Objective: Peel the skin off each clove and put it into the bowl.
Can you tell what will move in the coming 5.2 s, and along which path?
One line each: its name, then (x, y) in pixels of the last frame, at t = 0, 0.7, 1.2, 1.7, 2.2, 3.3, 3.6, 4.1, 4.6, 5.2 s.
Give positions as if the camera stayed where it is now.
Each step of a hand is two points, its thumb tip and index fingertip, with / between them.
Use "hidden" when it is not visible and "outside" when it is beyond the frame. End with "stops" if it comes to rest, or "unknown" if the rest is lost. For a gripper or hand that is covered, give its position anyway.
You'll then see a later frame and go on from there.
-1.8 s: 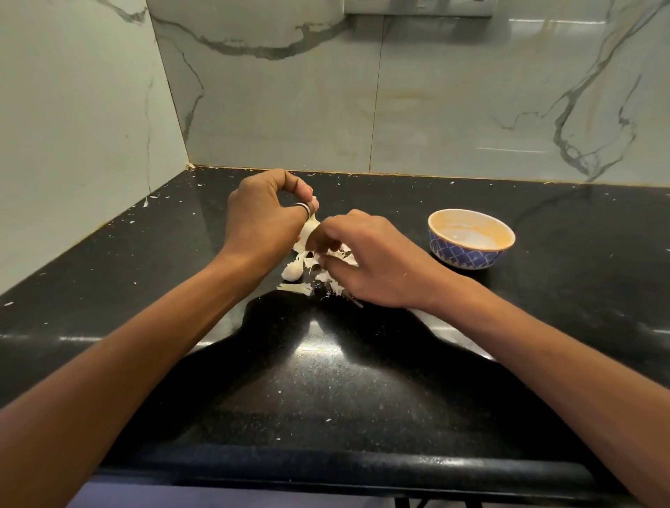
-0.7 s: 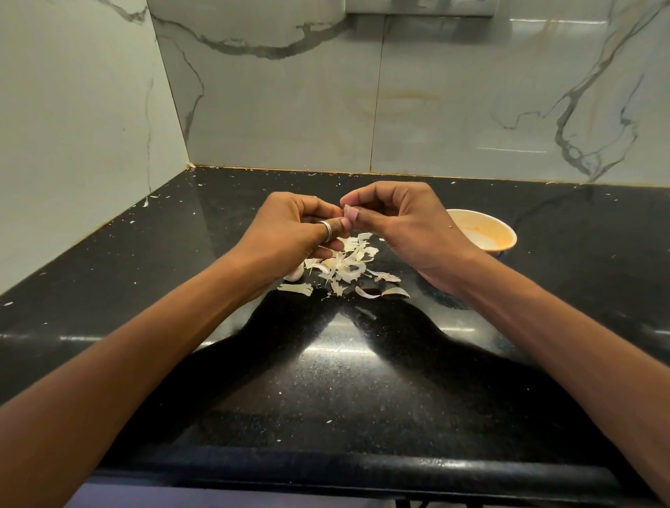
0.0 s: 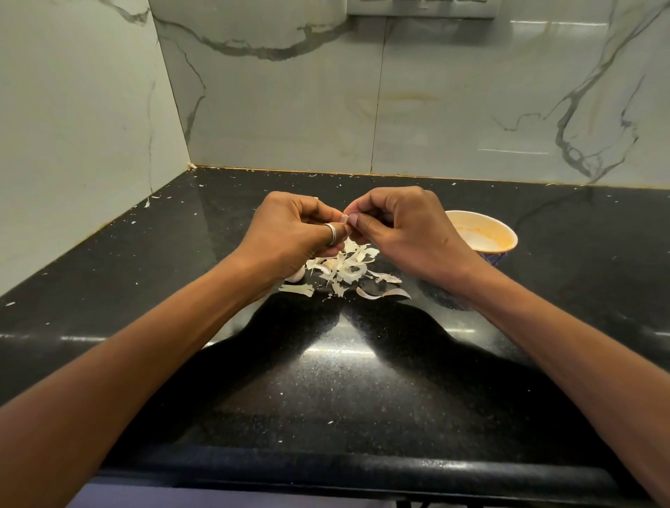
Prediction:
small garlic clove: (347, 219) (342, 225) (344, 225) (347, 219) (350, 223) (354, 211) (349, 205) (350, 206) (341, 198) (352, 208)
left hand: (344, 232)/(342, 226) (341, 244)/(341, 239) (341, 237)/(341, 233) (347, 234)/(347, 227) (348, 237)/(347, 233) (349, 223)/(356, 212) (346, 218)/(351, 208) (347, 216)/(352, 208) (342, 205)/(346, 199) (353, 210)/(357, 213)
right hand: (354, 217)/(347, 221) (353, 228)/(346, 232) (353, 222)/(345, 228) (357, 219)/(348, 223) (358, 223)/(353, 230) (363, 210)/(357, 223) (372, 216)/(369, 233) (362, 200)/(363, 210) (361, 210)/(360, 219) (353, 211)/(349, 205)

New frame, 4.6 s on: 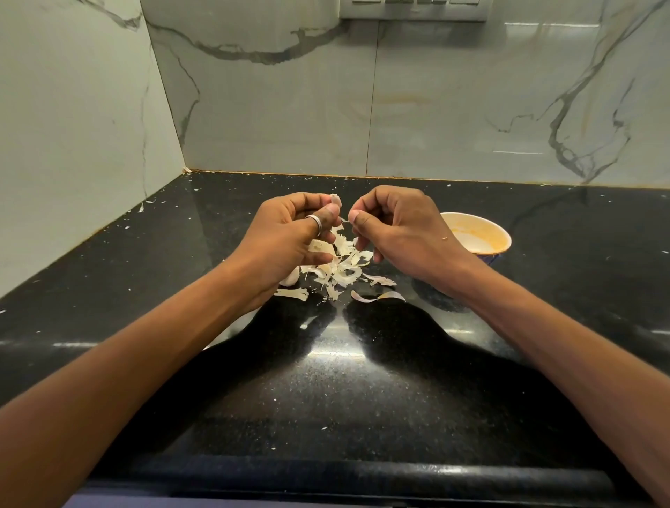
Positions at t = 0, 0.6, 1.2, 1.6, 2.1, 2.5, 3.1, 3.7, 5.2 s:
small garlic clove: (335, 201) (345, 212) (344, 211) (340, 215) (335, 221) (344, 214) (341, 218) (339, 225) (345, 212)
left hand: (335, 209)/(340, 202) (347, 214)/(351, 217) (337, 211)/(340, 212) (333, 216)/(340, 220) (328, 222)/(334, 228) (319, 218)/(331, 226) (334, 219)/(337, 223) (333, 225)/(339, 229) (340, 221)/(344, 209)
right hand: (354, 213)/(354, 222) (347, 214)/(343, 209) (345, 220)/(341, 208) (346, 221)/(343, 211) (337, 230)/(333, 218) (348, 226)/(346, 210) (341, 229)/(341, 217) (346, 235)/(338, 225) (350, 219)/(343, 208)

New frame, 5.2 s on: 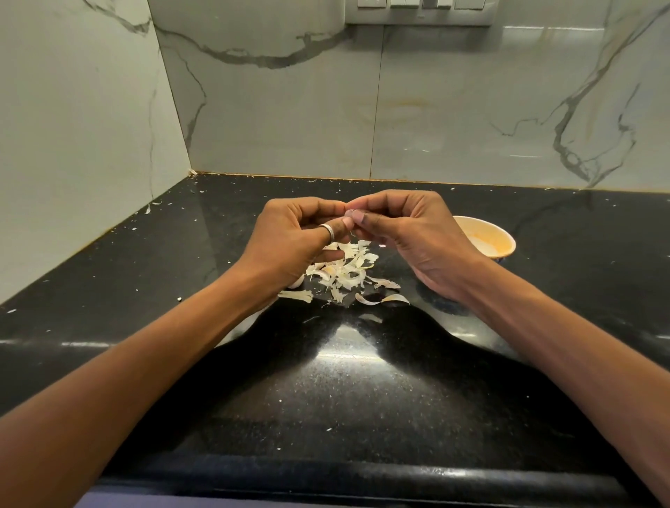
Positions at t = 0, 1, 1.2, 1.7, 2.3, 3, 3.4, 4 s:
right hand: (354, 222)/(348, 211) (355, 223)/(354, 221) (357, 223)/(355, 220) (357, 215)/(351, 212) (353, 222)/(351, 216) (369, 211)/(362, 212) (360, 219)/(353, 237) (351, 222)/(355, 243)

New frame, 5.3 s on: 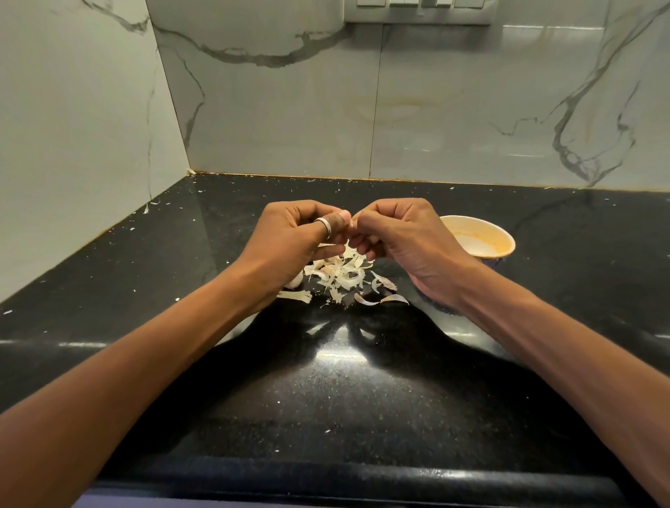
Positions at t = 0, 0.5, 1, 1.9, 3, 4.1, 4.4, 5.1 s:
small garlic clove: (350, 220) (349, 217) (353, 219) (335, 205) (350, 215) (351, 220) (352, 217) (348, 210)
left hand: (343, 218)/(349, 222) (337, 217)/(345, 212) (344, 222)/(350, 214) (329, 210)/(337, 198) (349, 222)/(344, 207) (351, 230)/(348, 215) (348, 224)/(346, 214) (338, 211)/(343, 201)
right hand: (355, 223)/(351, 237) (358, 221)/(350, 232) (359, 219)/(350, 234) (373, 210)/(368, 221) (349, 219)/(355, 223) (353, 224)/(347, 211) (351, 223)/(351, 201) (359, 220)/(356, 195)

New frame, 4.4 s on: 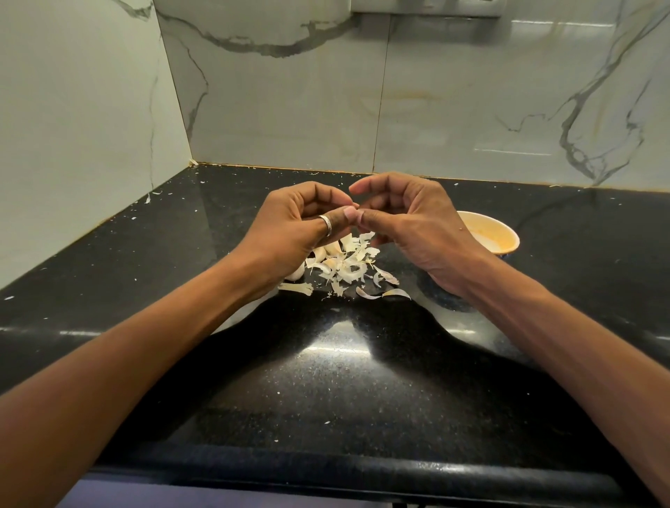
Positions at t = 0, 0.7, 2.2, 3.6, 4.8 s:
left hand: (351, 217)/(349, 207) (341, 203)/(347, 194) (351, 213)/(350, 193) (357, 221)/(357, 205) (350, 210)/(350, 194)
right hand: (355, 216)/(354, 194) (362, 213)/(360, 188) (357, 205)/(355, 209) (363, 214)/(356, 222) (358, 206)/(358, 211)

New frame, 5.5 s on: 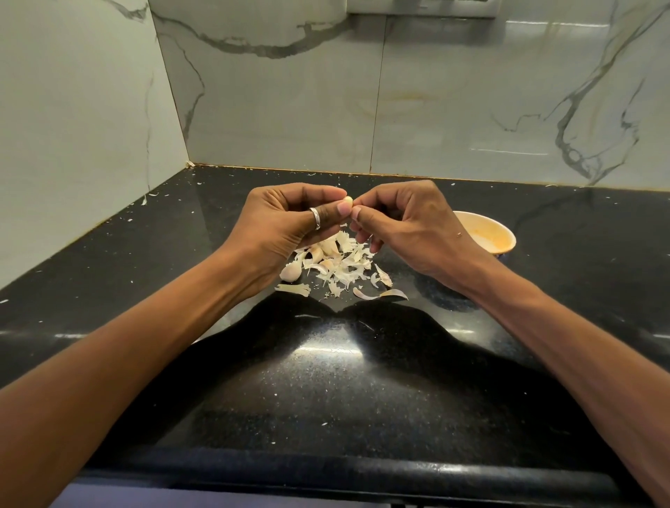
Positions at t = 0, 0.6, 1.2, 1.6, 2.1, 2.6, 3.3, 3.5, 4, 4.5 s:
left hand: (346, 210)/(345, 196) (347, 218)/(347, 200) (347, 222)/(349, 203) (350, 225)/(352, 207) (343, 215)/(346, 203) stops
right hand: (351, 210)/(351, 217) (361, 211)/(354, 221) (359, 213)/(352, 222) (362, 218)/(350, 224) (354, 218)/(350, 223) (358, 213)/(353, 220) (355, 214)/(350, 222) (357, 212)/(353, 222) (352, 207)/(356, 219) (352, 209)/(356, 220)

